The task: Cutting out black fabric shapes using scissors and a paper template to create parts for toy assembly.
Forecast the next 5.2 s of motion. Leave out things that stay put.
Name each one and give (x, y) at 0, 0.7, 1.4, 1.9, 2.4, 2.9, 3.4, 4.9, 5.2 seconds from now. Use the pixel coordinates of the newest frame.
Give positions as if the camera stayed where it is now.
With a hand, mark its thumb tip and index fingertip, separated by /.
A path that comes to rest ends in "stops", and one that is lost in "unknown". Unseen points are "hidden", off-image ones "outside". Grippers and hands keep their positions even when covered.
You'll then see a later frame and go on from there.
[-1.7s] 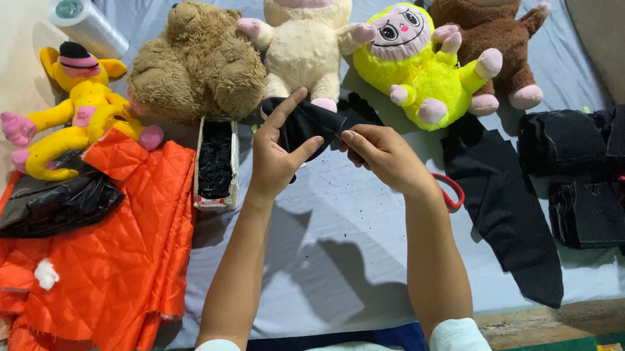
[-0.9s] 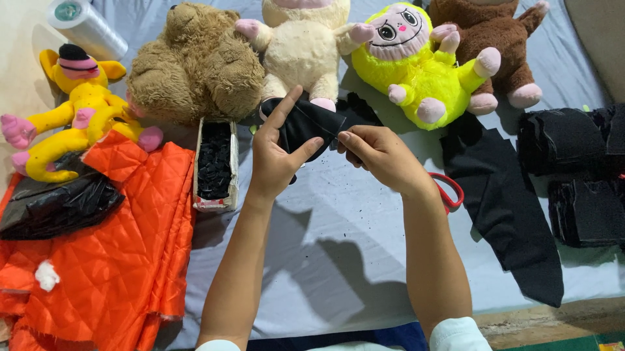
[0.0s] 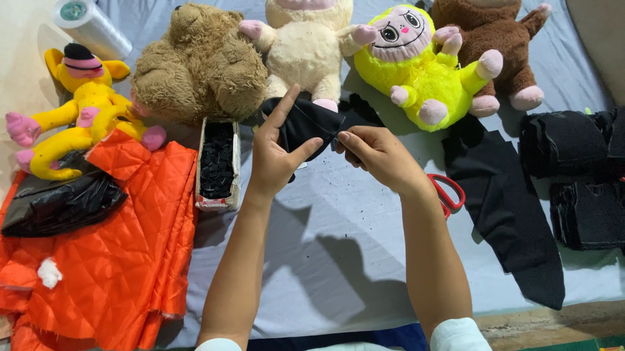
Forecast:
left hand: (322, 139)/(294, 85) (320, 137)/(289, 83) (322, 141)/(292, 83) (324, 142)/(296, 82) (326, 140)/(295, 82) (319, 136)/(282, 79) (323, 140)/(287, 80) (326, 144)/(292, 81) (326, 144)/(292, 82)

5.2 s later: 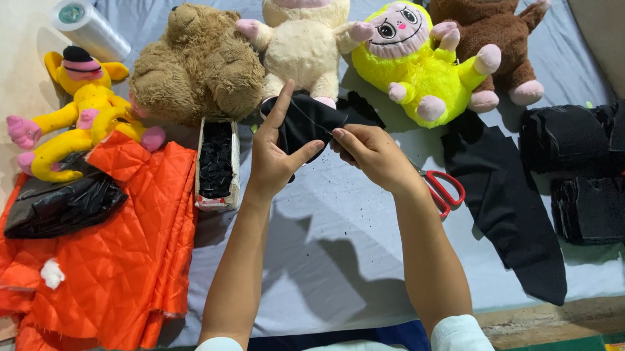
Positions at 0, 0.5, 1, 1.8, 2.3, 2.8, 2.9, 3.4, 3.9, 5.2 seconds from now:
black fabric piece with chalk outline: (311, 121) (308, 120) (309, 121) (314, 123) (313, 123) (309, 121) (309, 120) (315, 123) (318, 126) (322, 128)
left hand: (323, 142)/(288, 80) (324, 141)/(287, 80) (323, 142)/(288, 80) (327, 145)/(295, 83) (327, 144)/(293, 82) (324, 142)/(287, 80) (325, 143)/(288, 81) (329, 145)/(295, 82) (334, 149)/(303, 86) (337, 155)/(312, 89)

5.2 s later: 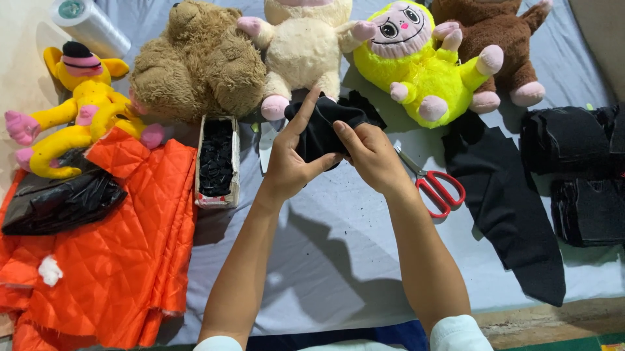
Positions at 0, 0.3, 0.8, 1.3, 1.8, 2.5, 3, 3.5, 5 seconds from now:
black thread snips: hidden hidden (373, 126) (389, 104) (383, 116) (353, 133) (335, 143) stops
black fabric piece with chalk outline: (324, 127) (325, 126) (316, 123) (328, 128) (322, 137) (314, 134) (314, 137) (315, 138) (320, 140)
left hand: (339, 155)/(315, 87) (343, 156)/(318, 89) (338, 150)/(301, 81) (342, 155)/(310, 85) (300, 120)/(295, 88) (315, 135)/(306, 97) (323, 142)/(312, 96) (324, 146)/(313, 98) (329, 149)/(318, 98)
right hand: (339, 122)/(344, 159) (342, 122)/(346, 157) (373, 100)/(351, 130) (366, 115)/(384, 126) (367, 136)/(364, 136) (362, 130)/(346, 132) (337, 133)/(323, 138) (336, 135)/(324, 138) (335, 132)/(326, 143)

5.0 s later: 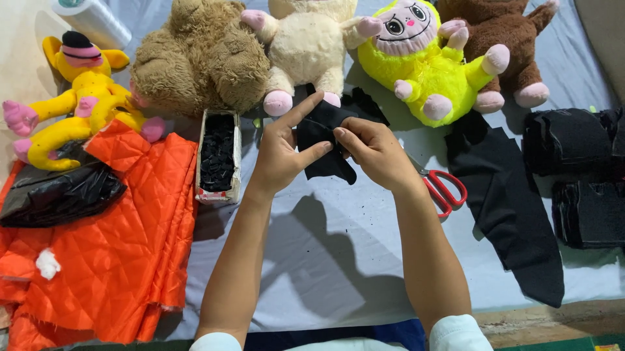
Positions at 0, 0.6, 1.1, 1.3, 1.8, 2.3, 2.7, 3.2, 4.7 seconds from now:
black thread snips: (338, 139) (338, 140) (337, 139) (337, 139) (339, 141) (338, 144) (336, 145) (337, 147) (371, 124)
black fabric piece with chalk outline: (324, 137) (325, 139) (326, 139) (326, 141) (326, 142) (327, 145) (329, 141) (335, 129) (348, 134)
left hand: (333, 146)/(324, 93) (337, 155)/(330, 101) (338, 157)/(331, 101) (338, 159)/(334, 103) (343, 162)/(336, 105) (342, 170)/(338, 107) (340, 173)/(339, 108) (340, 176)/(342, 108) (346, 190)/(348, 114)
right hand: (340, 129)/(330, 139) (341, 132)/(336, 147) (341, 131)/(336, 147) (342, 131)/(336, 147) (344, 133)/(340, 150) (341, 136)/(341, 154) (340, 139)/(340, 155) (341, 139)/(340, 156) (342, 149)/(344, 130)

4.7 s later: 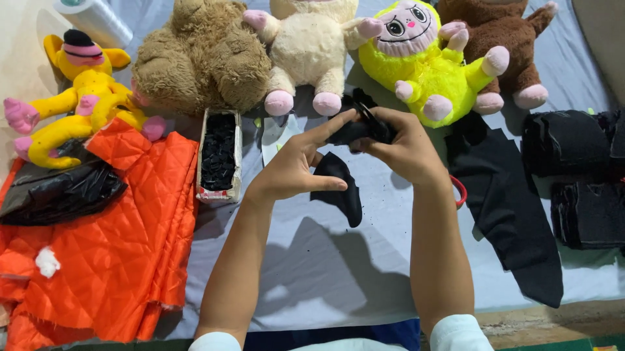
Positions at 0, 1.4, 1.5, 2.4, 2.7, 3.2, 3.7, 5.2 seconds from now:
black thread snips: (373, 123) (410, 106) (408, 106) (409, 106) (411, 105) (413, 106) (406, 110) (386, 113)
black fabric piece with chalk outline: (350, 133) (381, 111) (379, 111) (381, 110) (382, 110) (388, 112) (376, 112) (343, 135)
triangular black fabric offcut: (339, 192) (299, 230) stops
left hand: (347, 188)/(351, 112) (339, 168)/(341, 168) (336, 169)/(339, 168) (340, 160)/(341, 160) (340, 169)/(340, 169) (317, 140)/(314, 144) (213, 117)/(216, 121) (323, 126)/(344, 122)
right hand: (343, 147)/(346, 129) (387, 117)/(391, 105) (386, 118)/(390, 105) (386, 118)/(391, 105) (390, 117)/(395, 105) (390, 117)/(398, 111) (380, 123)/(384, 110) (359, 125)/(356, 118)

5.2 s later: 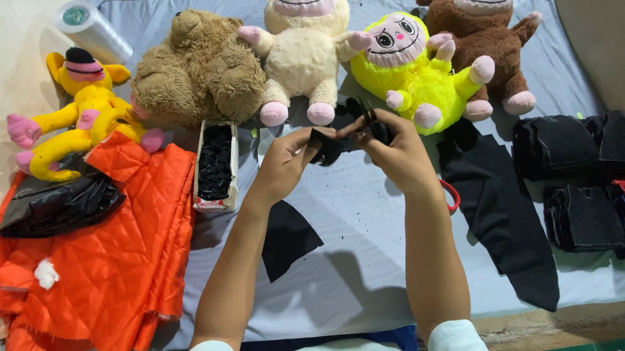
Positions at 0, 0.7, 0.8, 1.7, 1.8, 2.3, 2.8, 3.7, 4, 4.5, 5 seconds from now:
black thread snips: (374, 123) (374, 114) (368, 118) (358, 147) (353, 152) (381, 109) (356, 116) (355, 146) (343, 148) (340, 151) (343, 154)
black fabric piece with chalk outline: (334, 145) (332, 151) (331, 146) (345, 166) (347, 171) (348, 127) (341, 124) (333, 133) (332, 131) (332, 134) (337, 134)
left hand: (316, 137)/(336, 132) (317, 137)/(319, 104) (312, 134)/(319, 105) (329, 148)/(324, 112) (341, 167)/(346, 133) (333, 141)/(323, 118) (332, 137)/(333, 111) (323, 145)/(321, 114) (321, 150)/(318, 117) (329, 153)/(325, 112) (331, 157)/(324, 109)
right hand: (349, 135)/(346, 129) (361, 116)/(352, 125) (358, 118)/(349, 129) (348, 157)/(346, 164) (348, 162)/(341, 168) (356, 119)/(365, 124) (335, 129)/(341, 132) (355, 131)/(354, 165) (346, 141)/(340, 154) (343, 148)/(338, 157) (344, 150)/(345, 163)

